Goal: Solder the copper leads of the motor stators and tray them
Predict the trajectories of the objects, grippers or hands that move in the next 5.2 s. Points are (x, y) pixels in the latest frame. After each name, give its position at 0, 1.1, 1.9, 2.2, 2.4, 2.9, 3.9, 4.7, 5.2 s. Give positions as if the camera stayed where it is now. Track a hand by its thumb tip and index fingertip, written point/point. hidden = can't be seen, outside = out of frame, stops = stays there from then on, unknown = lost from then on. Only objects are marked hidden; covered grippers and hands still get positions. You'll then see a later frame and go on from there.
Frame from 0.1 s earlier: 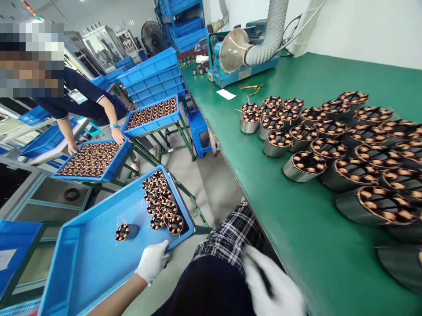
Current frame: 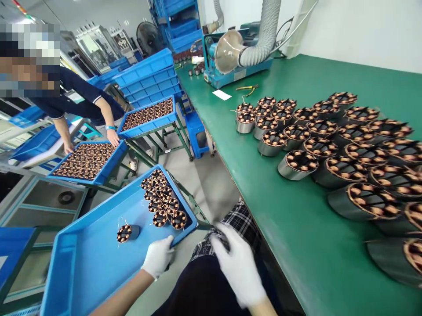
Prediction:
copper-wound motor stator: (128, 233) (128, 233) (196, 225) (202, 224) (221, 223) (229, 225) stops
copper-wound motor stator: (398, 260) (398, 260) (398, 260) (398, 260) (398, 260) (416, 260) outside outside outside
blue plastic tray: (117, 243) (164, 218) (163, 219) (164, 223) (308, 270) stops
left hand: (172, 245)/(171, 246) (219, 236)/(220, 227) (200, 231)/(197, 222) (205, 226)/(205, 221) (226, 225)/(226, 227) (404, 289)/outside outside unknown

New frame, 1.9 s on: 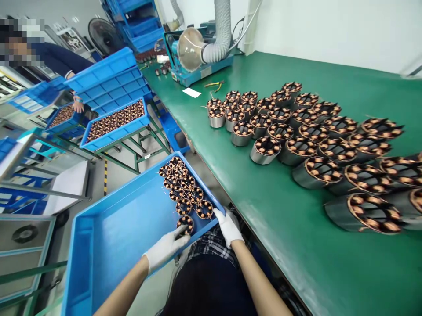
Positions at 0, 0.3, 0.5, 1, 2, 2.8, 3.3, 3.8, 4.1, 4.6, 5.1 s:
copper-wound motor stator: (185, 226) (191, 225) (208, 220) (228, 225) stops
copper-wound motor stator: (363, 213) (363, 213) (363, 213) (359, 211) outside outside outside outside outside outside outside
blue plastic tray: (135, 233) (134, 237) (279, 244) stops
left hand: (190, 231)/(187, 223) (194, 225)/(194, 220) (212, 219)/(213, 221) (352, 236)/(393, 215) outside outside unknown
right hand: (216, 207)/(214, 209) (215, 207)/(213, 208) (229, 230)/(234, 219) unknown

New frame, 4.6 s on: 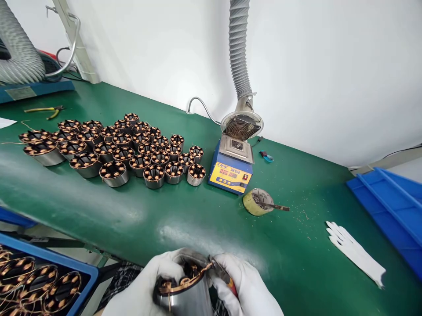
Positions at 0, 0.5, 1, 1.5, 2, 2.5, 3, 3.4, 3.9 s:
copper-wound motor stator: (183, 289) (187, 284) (189, 259) (207, 241) (207, 243) (206, 247) (203, 251) (196, 249) (195, 244)
red-handled cutting pliers: (225, 276) (238, 248) (272, 239) (277, 243) stops
left hand: (188, 285)/(195, 271) (188, 272)/(205, 258) (178, 267)/(196, 250) (200, 239)/(208, 219) (203, 218)/(201, 207) (192, 198)/(192, 202) (202, 219)/(197, 220) (201, 221)/(194, 224) (204, 204)/(205, 210)
right hand: (216, 276)/(210, 271) (234, 248)/(236, 254) (262, 237)/(273, 233) (213, 238)/(194, 222) (216, 231)/(194, 232) (214, 235)/(194, 237) (212, 232)/(190, 240) (195, 256)/(194, 226) (178, 250)/(209, 225)

